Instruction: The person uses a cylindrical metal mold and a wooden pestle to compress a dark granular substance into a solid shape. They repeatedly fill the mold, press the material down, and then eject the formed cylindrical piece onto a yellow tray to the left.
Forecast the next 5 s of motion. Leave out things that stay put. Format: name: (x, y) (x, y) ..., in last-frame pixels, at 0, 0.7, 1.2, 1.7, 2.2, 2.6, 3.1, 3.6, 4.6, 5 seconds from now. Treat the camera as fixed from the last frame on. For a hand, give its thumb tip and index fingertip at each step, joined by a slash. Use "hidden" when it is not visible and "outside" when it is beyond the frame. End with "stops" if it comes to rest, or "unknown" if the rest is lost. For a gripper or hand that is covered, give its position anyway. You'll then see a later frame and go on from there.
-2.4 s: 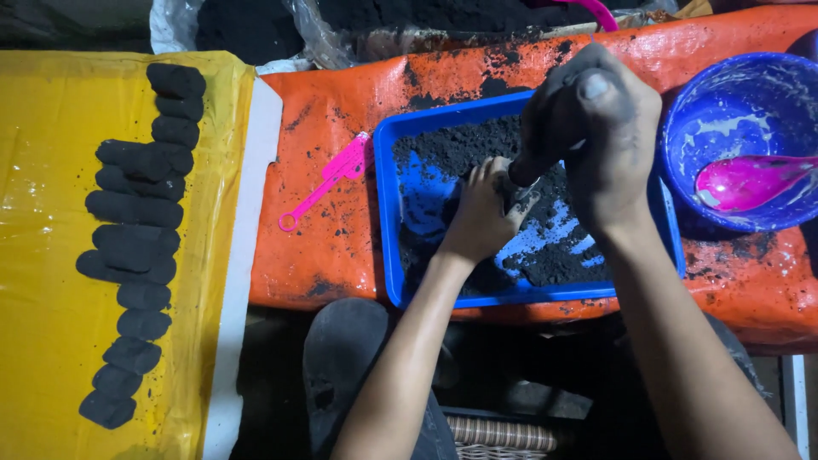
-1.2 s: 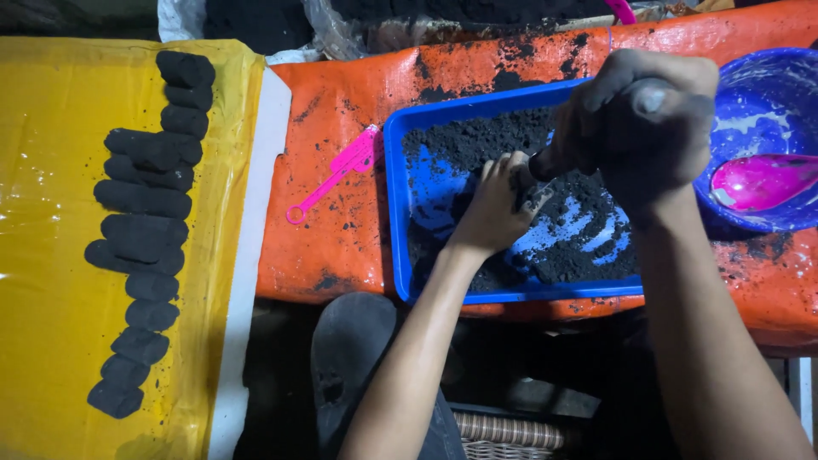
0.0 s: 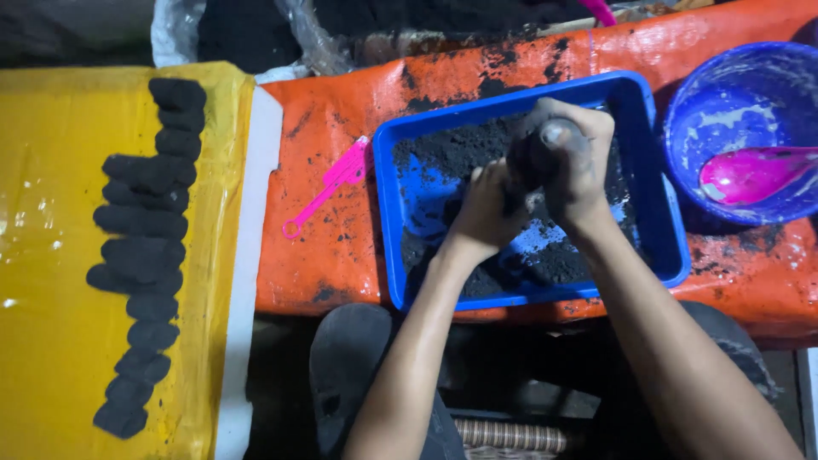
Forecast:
cylindrical metal mold: (520, 199) (492, 195) hidden hidden hidden hidden hidden hidden hidden hidden
wooden pestle: (534, 156) (540, 153) (513, 164) (515, 148) (519, 142) (498, 158) (508, 147) (505, 157) (508, 157) (505, 150)
left hand: (529, 207)/(518, 182) (496, 212)/(497, 167) (543, 187)/(537, 177) (534, 182)/(524, 188) (542, 165)/(531, 182) (534, 170)/(513, 188) (543, 173)/(529, 177) (521, 173)/(516, 188) (525, 172)/(511, 195) (530, 176)/(517, 178)
right hand: (534, 129)/(507, 153) (546, 113)/(524, 146) (515, 137)/(497, 154) (509, 129)/(498, 163) (520, 118)/(500, 142) (497, 133)/(479, 149) (502, 120)/(496, 149) (504, 127)/(482, 151) (514, 124)/(486, 152) (504, 125)/(488, 168)

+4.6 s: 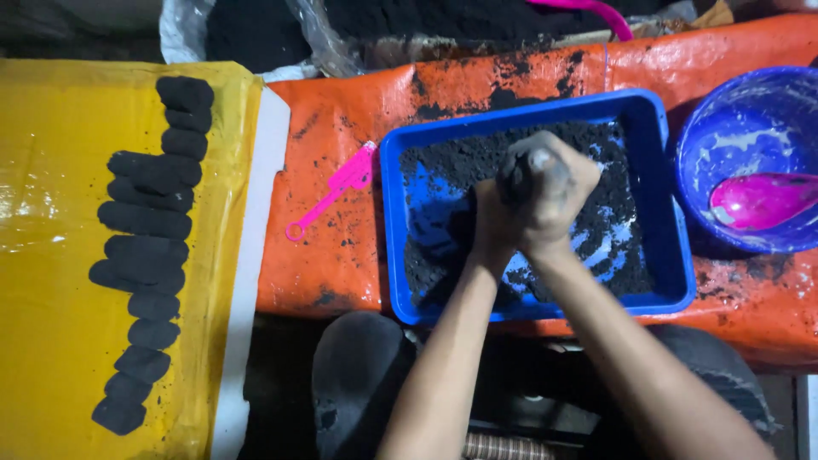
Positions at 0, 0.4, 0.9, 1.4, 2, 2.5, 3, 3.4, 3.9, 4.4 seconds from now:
cylindrical metal mold: hidden hidden hidden (524, 198) (513, 225) (458, 208) (467, 202) (452, 210) (481, 222) (479, 229)
wooden pestle: (519, 178) (517, 171) (526, 156) (594, 165) (588, 220) (497, 263) (509, 258) (497, 259) (514, 281) (518, 286)
left hand: (535, 187)/(519, 208) (539, 188)/(526, 189) (545, 183)/(528, 195) (497, 216)/(473, 176) (485, 203)/(486, 186) (418, 170)/(419, 159) (429, 153)/(422, 142) (428, 148)/(447, 161) (500, 176)/(488, 198) (499, 182)/(484, 206)
right hand: (528, 146)/(497, 170) (517, 146)/(499, 187) (516, 126)/(512, 155) (686, 90)/(640, 135) (718, 194)/(645, 211) (503, 267)/(495, 246) (506, 266)/(506, 236) (487, 272)/(501, 240) (498, 304)/(513, 300) (507, 312)/(521, 304)

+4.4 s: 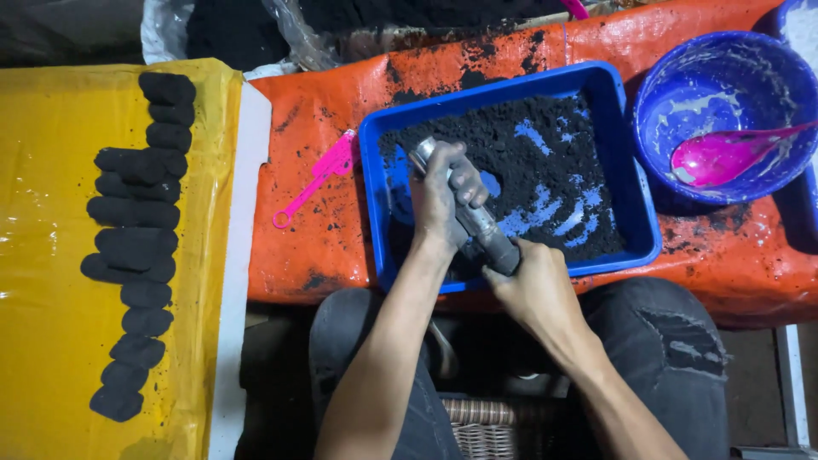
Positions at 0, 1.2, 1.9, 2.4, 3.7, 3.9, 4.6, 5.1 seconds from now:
cylindrical metal mold: (450, 187) (479, 175) (523, 208) (487, 187) stops
wooden pestle: (495, 248) (504, 230) (486, 278) (465, 256) (467, 242) stops
black cylindrical briquette: hidden (450, 117) (565, 144) (565, 147) (480, 180) (415, 153) (28, 184) (102, 130)
left hand: (465, 140)/(453, 164) (522, 163)/(510, 179) (545, 232)/(533, 229) (510, 192)/(481, 180) (490, 200)/(472, 143) (430, 175)/(404, 120) (43, 174)/(16, 168) (129, 123)/(98, 112)
right hand: (485, 271)/(499, 264) (481, 249)/(494, 247) (553, 149)/(550, 170) (551, 146)/(541, 145) (549, 153)/(533, 157) (552, 154)/(539, 157) (533, 166)/(524, 169) (532, 163)/(523, 163)

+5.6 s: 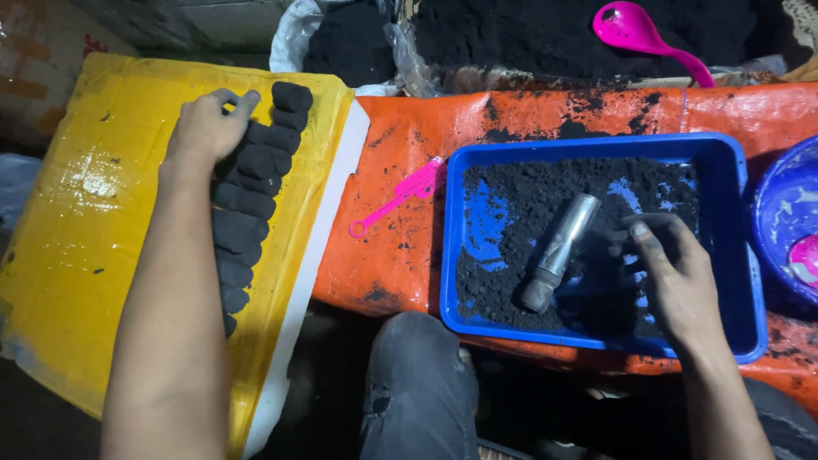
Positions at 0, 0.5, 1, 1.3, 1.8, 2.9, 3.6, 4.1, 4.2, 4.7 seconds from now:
cylindrical metal mold: (569, 233) (569, 233) (572, 233) (567, 243) (518, 218) (476, 201) (493, 276) (493, 192) (491, 188) (487, 187)
wooden pestle: (539, 290) (539, 290) (560, 276) (593, 277) (611, 257) (584, 254) (662, 283) (684, 203) (661, 202) (647, 212)
left hand: (255, 93)/(232, 97) (439, 119)/(462, 89) (545, 256)/(571, 231) (544, 272)/(593, 222) (503, 235)/(532, 213) (491, 230)/(504, 212) (493, 305)/(504, 280) (510, 212)/(507, 186) (511, 205)/(504, 183) (505, 198)/(495, 168)
right hand: (637, 228)/(626, 227) (578, 259)/(608, 237) (557, 276)/(603, 236) (580, 266)/(593, 229) (647, 283)/(638, 268) (654, 260)/(685, 268) (741, 295)/(807, 274) (728, 194)/(765, 191) (699, 203)/(726, 192) (472, 290)/(472, 262)

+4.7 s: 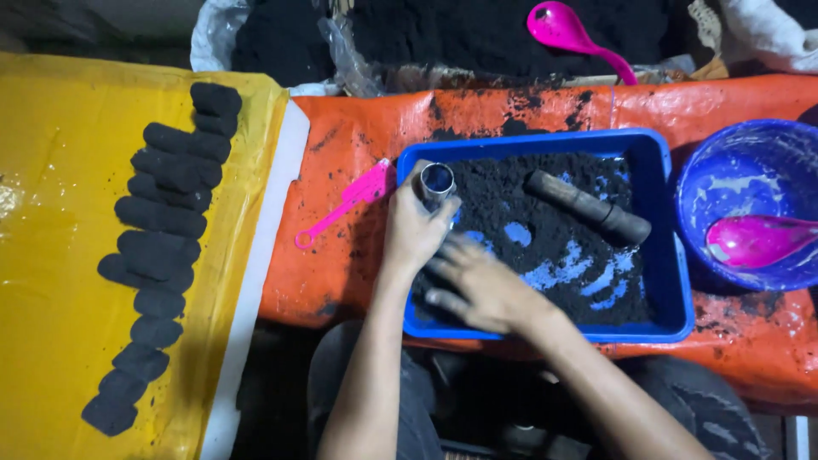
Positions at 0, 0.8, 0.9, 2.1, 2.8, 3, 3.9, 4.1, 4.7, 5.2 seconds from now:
cylindrical metal mold: (436, 187) (437, 183) (439, 183) (437, 181) (439, 181) (441, 181) (448, 183) (446, 184) (450, 186) (459, 188)
left hand: (453, 200)/(442, 169) (452, 196)/(445, 177) (451, 195)/(447, 180) (451, 193)/(445, 179) (451, 191)/(445, 174) (453, 192)/(449, 174) (460, 198)/(455, 181) (462, 197)/(456, 177) (473, 200)/(465, 190) (482, 204)/(472, 190)
right hand: (427, 297)/(425, 267) (495, 249)/(506, 203) (481, 251)/(489, 200) (444, 306)/(437, 288) (455, 318)/(468, 284) (450, 321)/(454, 294) (448, 328)/(442, 313) (454, 325)/(448, 313) (535, 179)/(523, 197) (563, 166)/(577, 213)

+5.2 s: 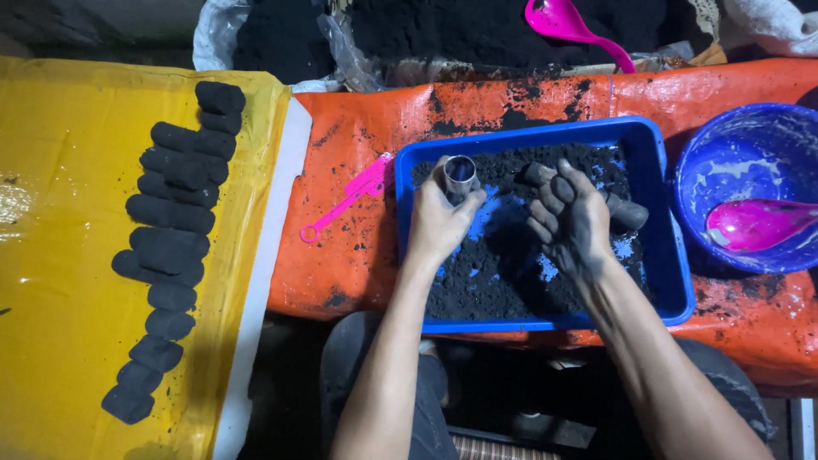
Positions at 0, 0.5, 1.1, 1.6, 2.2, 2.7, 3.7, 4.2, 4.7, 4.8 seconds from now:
cylindrical metal mold: (459, 178) (528, 207) (513, 214) (514, 207) (513, 213) stops
left hand: (481, 193)/(472, 179) (532, 229)/(523, 190) (530, 224)/(523, 192) (521, 221)/(516, 190) (529, 224)/(511, 200) (526, 228)/(507, 195) (529, 230)/(511, 202) stops
right hand: (560, 154)/(575, 199) (578, 141)/(573, 137) (510, 188)/(510, 173) (518, 181)/(507, 174) (525, 299)/(538, 271) (451, 320)/(453, 290) (495, 287)/(503, 297) (617, 158)/(608, 195) (614, 158)/(611, 199) (617, 159)/(617, 202)

